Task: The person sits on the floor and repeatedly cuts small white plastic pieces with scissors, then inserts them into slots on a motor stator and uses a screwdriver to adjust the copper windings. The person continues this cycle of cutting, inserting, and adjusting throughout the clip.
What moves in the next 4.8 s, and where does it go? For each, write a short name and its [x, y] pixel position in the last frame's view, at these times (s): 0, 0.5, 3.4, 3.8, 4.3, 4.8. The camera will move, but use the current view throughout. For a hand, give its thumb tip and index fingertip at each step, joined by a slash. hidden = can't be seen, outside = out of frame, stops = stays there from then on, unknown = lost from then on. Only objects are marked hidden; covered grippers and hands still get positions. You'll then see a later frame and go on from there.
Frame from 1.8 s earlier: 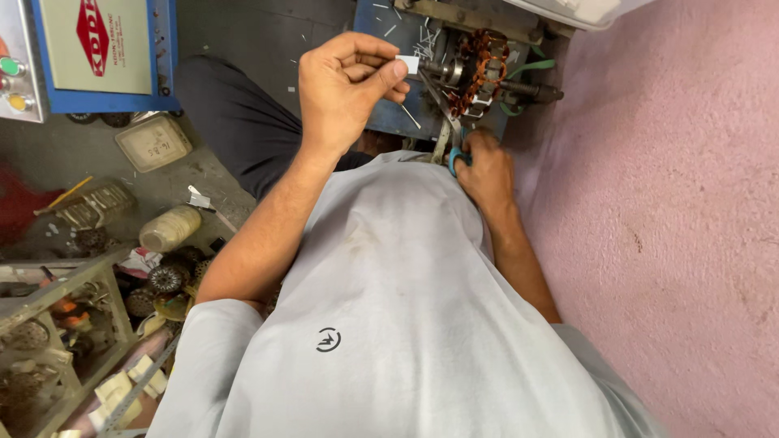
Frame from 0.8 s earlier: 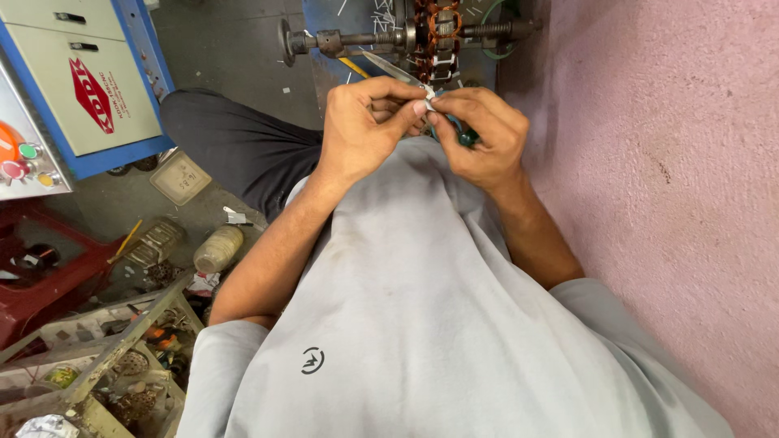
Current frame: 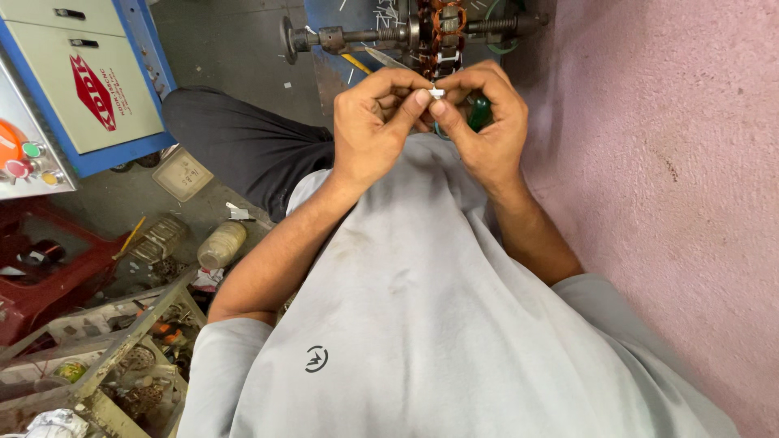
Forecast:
motor stator with copper windings: [443, 32] [443, 32] [449, 56] stops
left hand: [427, 94]/[432, 89] [438, 111]/[441, 98] [438, 43]/[427, 37] [445, 49]/[443, 53] [440, 50]/[434, 57] [444, 45]/[440, 52]
right hand: [434, 101]/[445, 90] [443, 102]/[452, 90] [474, 56]/[476, 44] [469, 55]/[470, 46] stops

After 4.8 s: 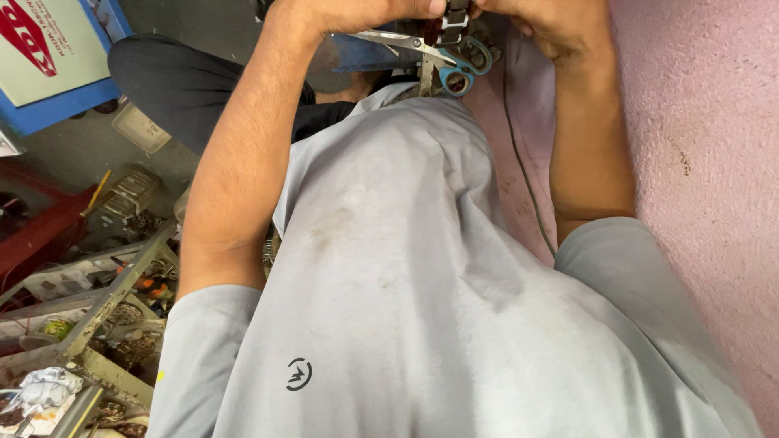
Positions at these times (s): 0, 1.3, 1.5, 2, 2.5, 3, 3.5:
green-handled screwdriver: hidden hidden hidden outside outside outside [559, 34]
motor stator with copper windings: [453, 18] [446, 11] [442, 13] [440, 8] [444, 4] [446, 9] [448, 13]
left hand: [443, 2]/[439, 9] [434, 5]/[428, 8] outside [429, 2]/outside outside stops
right hand: [475, 6]/[476, 1] outside outside outside outside outside [523, 19]/[625, 30]

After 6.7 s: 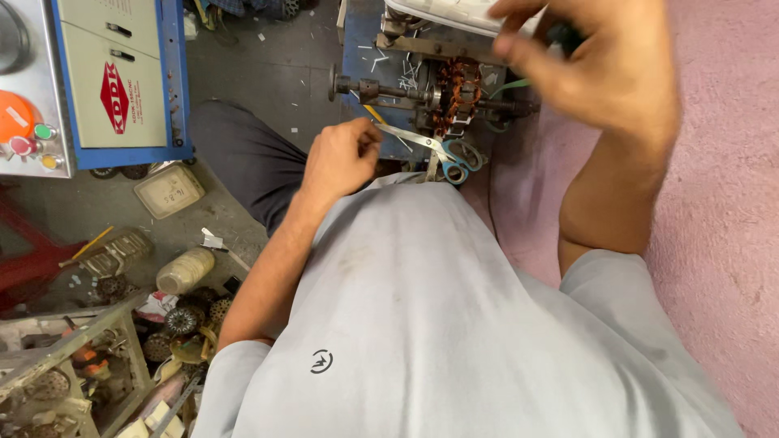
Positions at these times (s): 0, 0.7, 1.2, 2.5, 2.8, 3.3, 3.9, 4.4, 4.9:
blue-handled scissors: [432, 145] [432, 145] [432, 145] [432, 145] [432, 145] [433, 152] [409, 147] [403, 143] [422, 132]
green-handled screwdriver: [565, 39] [473, 130] [432, 170] [443, 166] [456, 169] [524, 186] [431, 188] [425, 187] [443, 176]
small white plastic piece: hidden [372, 59] [301, 103] [398, 160] [395, 150] [356, 105] [321, 78] [314, 81] [307, 81]
left hand: [371, 148]/[373, 140] [373, 71]/[332, 21] [304, 104]/[301, 92] [388, 161]/[385, 162] [392, 149]/[391, 134] [361, 106]/[358, 89] [325, 80]/[323, 75] [319, 83]/[316, 73] [318, 86]/[316, 78]
right hand: [506, 48]/[509, 25] [443, 189]/[452, 176] [404, 168]/[403, 155] [400, 160]/[414, 157] [425, 151]/[435, 143] [461, 172]/[453, 150] [395, 199]/[393, 181] [390, 200]/[390, 183] [405, 187]/[405, 169]

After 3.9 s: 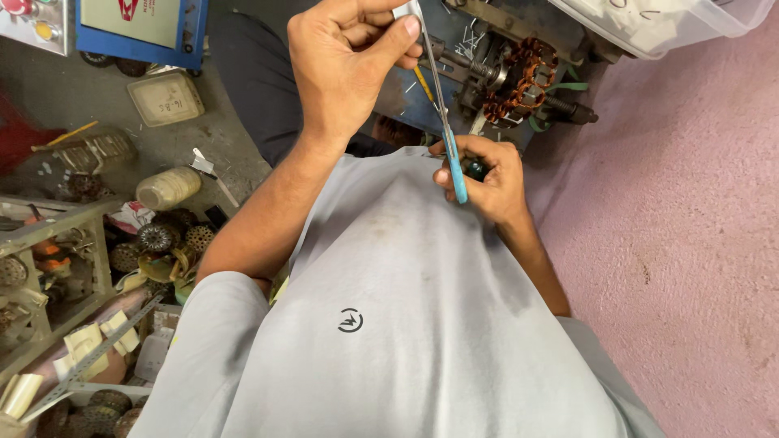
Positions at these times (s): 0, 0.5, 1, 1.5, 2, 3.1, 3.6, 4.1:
blue-handled scissors: [444, 119] [435, 114] [459, 107] [455, 110] [433, 111] [434, 114] [446, 110] [435, 114]
green-handled screwdriver: [475, 168] [469, 166] [489, 159] [485, 159] [469, 162] [470, 163] [479, 160] [468, 161]
small white plastic piece: [405, 11] [394, 13] [385, 10] [399, 19] [390, 8] [391, 14] stops
left hand: [409, 14]/[409, 8] [400, 16]/[399, 3] [395, 20]/[397, 10] [398, 12]/[398, 4] [389, 5]/outside [391, 10]/[389, 7] [384, 0]/[387, 8] [389, 2]/[389, 9]
right hand: [434, 171]/[435, 152] [428, 171]/[431, 153] [447, 161]/[450, 142] [445, 165]/[445, 142] [425, 167]/[427, 145] [425, 169]/[429, 149] [435, 163]/[439, 145] [425, 166]/[429, 146]

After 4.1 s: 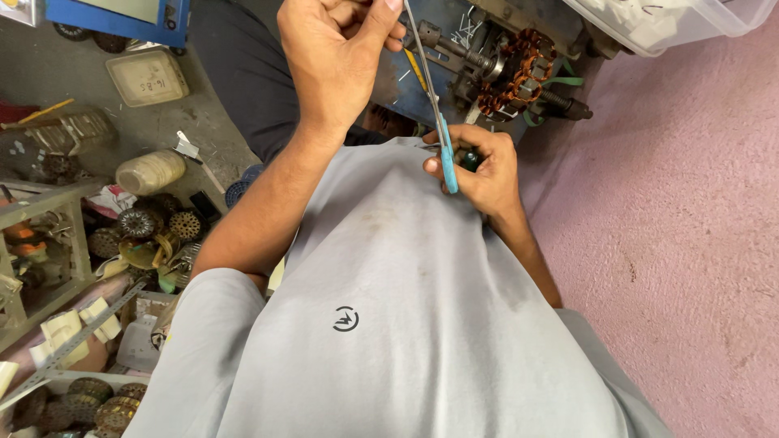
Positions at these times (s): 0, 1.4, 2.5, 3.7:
blue-handled scissors: [437, 109] [488, 124] [533, 115] [533, 115]
green-handled screwdriver: [469, 158] [545, 203] [535, 164] [537, 164]
small white plastic piece: [397, 4] [490, 106] [513, 127] [514, 130]
left hand: outside [485, 99]/[488, 89] [515, 123]/[519, 116] [511, 130]/[511, 121]
right hand: [424, 162]/[429, 142] [475, 149]/[485, 140] [514, 131]/[523, 124] [515, 129]/[528, 129]

